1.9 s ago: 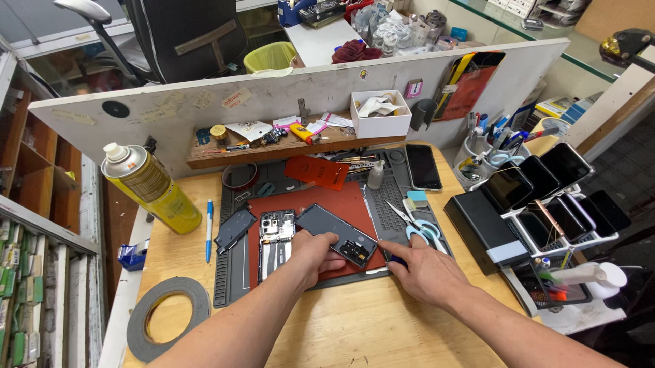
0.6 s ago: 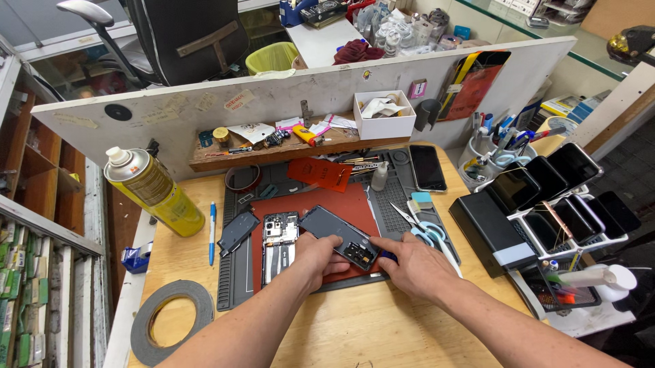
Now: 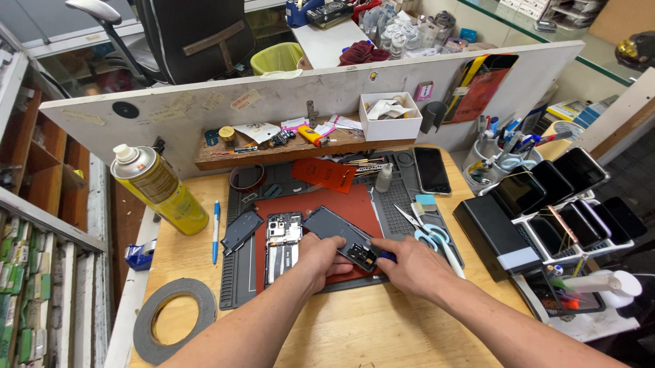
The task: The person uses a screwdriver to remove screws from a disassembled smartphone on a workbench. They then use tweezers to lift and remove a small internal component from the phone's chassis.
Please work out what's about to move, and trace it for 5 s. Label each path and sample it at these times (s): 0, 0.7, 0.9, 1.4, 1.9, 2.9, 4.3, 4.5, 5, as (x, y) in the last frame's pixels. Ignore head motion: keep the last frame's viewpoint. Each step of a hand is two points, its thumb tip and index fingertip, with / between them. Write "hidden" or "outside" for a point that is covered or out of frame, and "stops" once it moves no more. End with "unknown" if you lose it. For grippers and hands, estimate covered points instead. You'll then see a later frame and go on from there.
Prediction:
dark phone back cover: (342, 238) (340, 238) (340, 238) (342, 237) (344, 238) (349, 227) stops
blue-handled screwdriver: (393, 262) (390, 260) (389, 260) (404, 265) (420, 276) (407, 281) (427, 288) (424, 285) (422, 283)
left hand: (341, 238)/(340, 239) (340, 239)/(338, 239) (341, 239)/(339, 239) (340, 239)/(339, 240) (340, 239)/(340, 240) (350, 218)/(339, 217) (352, 216)/(351, 221) stops
right hand: (377, 261)/(372, 240) (375, 261)/(372, 241) (374, 261)/(370, 241) (390, 266)/(384, 244) (404, 277)/(398, 251) (392, 281)/(390, 255) (410, 287)/(402, 264) (408, 284)/(400, 258) (405, 284)/(398, 258)

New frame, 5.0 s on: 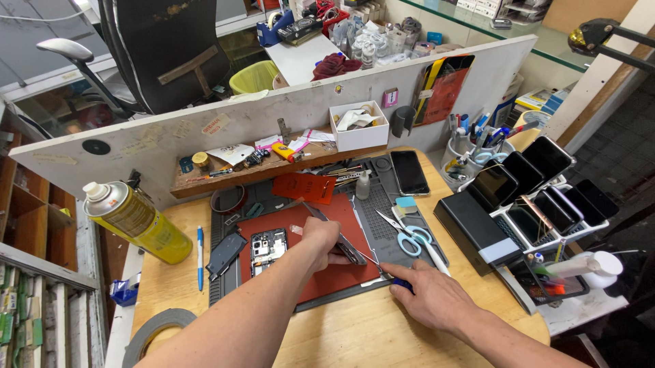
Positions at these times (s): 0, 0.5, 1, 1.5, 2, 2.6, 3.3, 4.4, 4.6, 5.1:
blue-handled screwdriver: (409, 288) (408, 287) (409, 285) (402, 284) (399, 282) (400, 281) (398, 276) (407, 280) stops
right hand: (392, 291)/(384, 265) (391, 288)/(383, 264) (393, 288)/(384, 264) (384, 285)/(379, 262) (380, 281)/(374, 259) (379, 278)/(372, 257) (374, 270)/(368, 251) (391, 283)/(381, 261) stops

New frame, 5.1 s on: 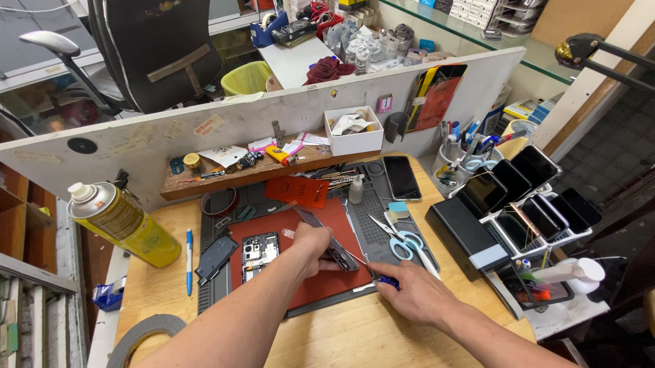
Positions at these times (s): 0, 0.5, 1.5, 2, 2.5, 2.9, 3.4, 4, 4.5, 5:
dark phone back cover: (329, 239) (329, 240) (328, 240) (330, 241) (329, 240) (329, 241) (327, 241) (323, 241) (318, 249) (313, 250)
blue-handled screwdriver: (396, 286) (395, 285) (393, 287) (395, 287) (400, 283) (390, 278) (381, 270) (362, 250) (400, 276) (371, 274)
left hand: (330, 232)/(326, 233) (329, 233)/(326, 234) (329, 232)/(326, 235) (330, 232)/(326, 235) (329, 232)/(322, 233) (329, 233)/(323, 232) (328, 233)/(322, 231) (328, 234)/(320, 229) (311, 248)/(301, 267) (306, 207)/(317, 204)
right hand: (379, 287)/(372, 265) (377, 287)/(371, 264) (376, 287)/(372, 266) (379, 290)/(372, 266) (383, 285)/(373, 262) (376, 280)/(366, 256) (365, 272)/(357, 249) (347, 253)/(341, 236) (365, 259)/(359, 243) (344, 241)/(338, 225)

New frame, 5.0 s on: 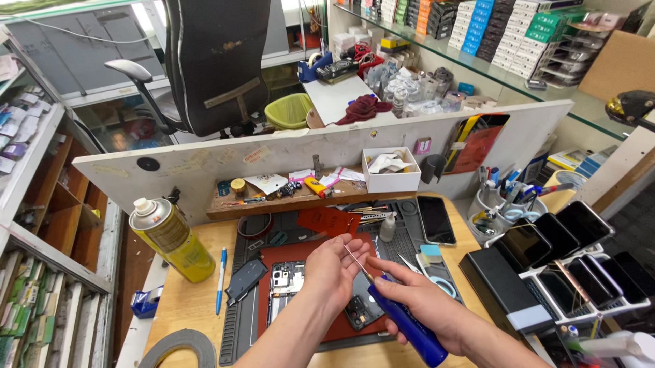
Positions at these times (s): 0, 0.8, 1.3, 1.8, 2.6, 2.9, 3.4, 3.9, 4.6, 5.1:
dark phone back cover: (355, 296) (355, 296) (355, 296) (355, 296) (355, 296) (355, 296) (348, 289) (382, 292) (369, 303) (368, 302)
blue-handled screwdriver: (401, 318) (371, 308) (387, 316) (372, 320) (441, 337) (442, 344) (431, 342) (459, 351) (427, 343) (447, 344)
left hand: (338, 239)/(349, 237) (314, 221)/(322, 219) (303, 239)/(305, 242) (251, 280)/(260, 287) (292, 235)/(296, 231) (287, 231)/(289, 221) (331, 301)/(374, 276) (382, 308)/(369, 267) (382, 327)/(362, 292) (382, 325)/(360, 289)
right hand: (375, 280)/(369, 262) (342, 264)/(338, 275) (354, 283)/(352, 286) (339, 293)/(340, 297) (408, 299)/(407, 305) (409, 303)/(408, 309) (402, 303)/(401, 310) (428, 309)/(432, 295) (404, 318)/(402, 297) (422, 317)/(419, 293)

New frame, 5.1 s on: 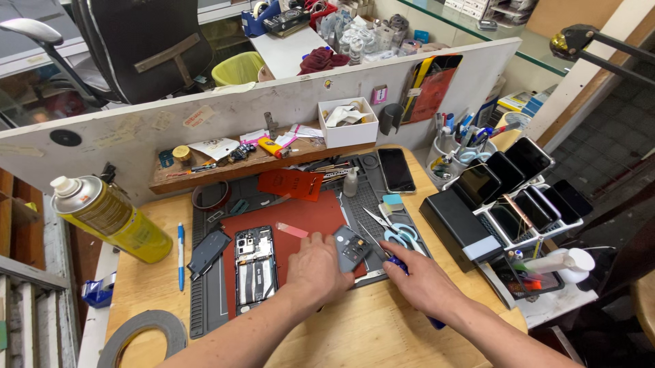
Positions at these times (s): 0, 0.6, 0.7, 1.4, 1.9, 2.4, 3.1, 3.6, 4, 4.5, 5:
dark phone back cover: (336, 260) (334, 235) (328, 240) (283, 190) (272, 192) (286, 186) stops
blue-handled screwdriver: (409, 285) (400, 270) (397, 264) (383, 257) (376, 254) (403, 252) (371, 258) (377, 248) (324, 296) (302, 305) (310, 298)
opened smartphone chassis: (256, 271) (256, 271) (256, 271) (256, 271) (256, 271) (256, 271) (238, 266) (276, 260) (280, 250) (283, 249) (287, 245)
left hand: (349, 278)/(326, 248) (354, 233)/(320, 212) (348, 235)/(313, 217) (293, 205)/(293, 163) (277, 199)/(274, 175) (242, 265)/(244, 259) (262, 293)/(231, 285) (265, 260)/(275, 255) (258, 255)/(264, 245) (261, 260)/(266, 247) (264, 252)/(269, 239)
right hand: (385, 265)/(382, 243) (385, 274)/(393, 249) (380, 266)/(391, 243) (372, 262)/(378, 240) (366, 260)/(368, 234) (354, 255)/(350, 229) (363, 271)/(378, 249) (360, 252)/(381, 248) (293, 274)/(296, 266) (269, 290)/(267, 268) (281, 278)/(277, 258)

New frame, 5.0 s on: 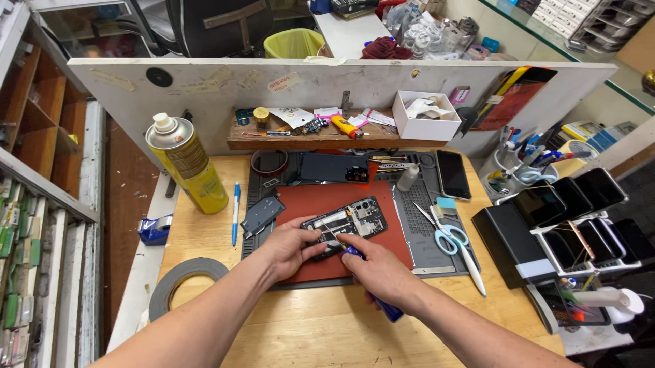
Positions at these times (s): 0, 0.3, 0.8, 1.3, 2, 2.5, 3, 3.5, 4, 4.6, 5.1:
blue-handled screwdriver: (369, 282) (371, 267) (372, 269) (375, 272) (372, 274) (366, 273) (372, 271) (395, 258) (392, 258) (402, 253) (410, 251)
right hand: (346, 258)/(338, 238) (350, 244)/(343, 223) (347, 246)/(339, 226) (351, 246)/(344, 229) (349, 249)/(342, 231) (341, 251)/(330, 234) (345, 249)/(338, 232) (372, 232)/(365, 218) (370, 235)/(363, 221) (380, 228)/(373, 216) (388, 225)/(385, 212)

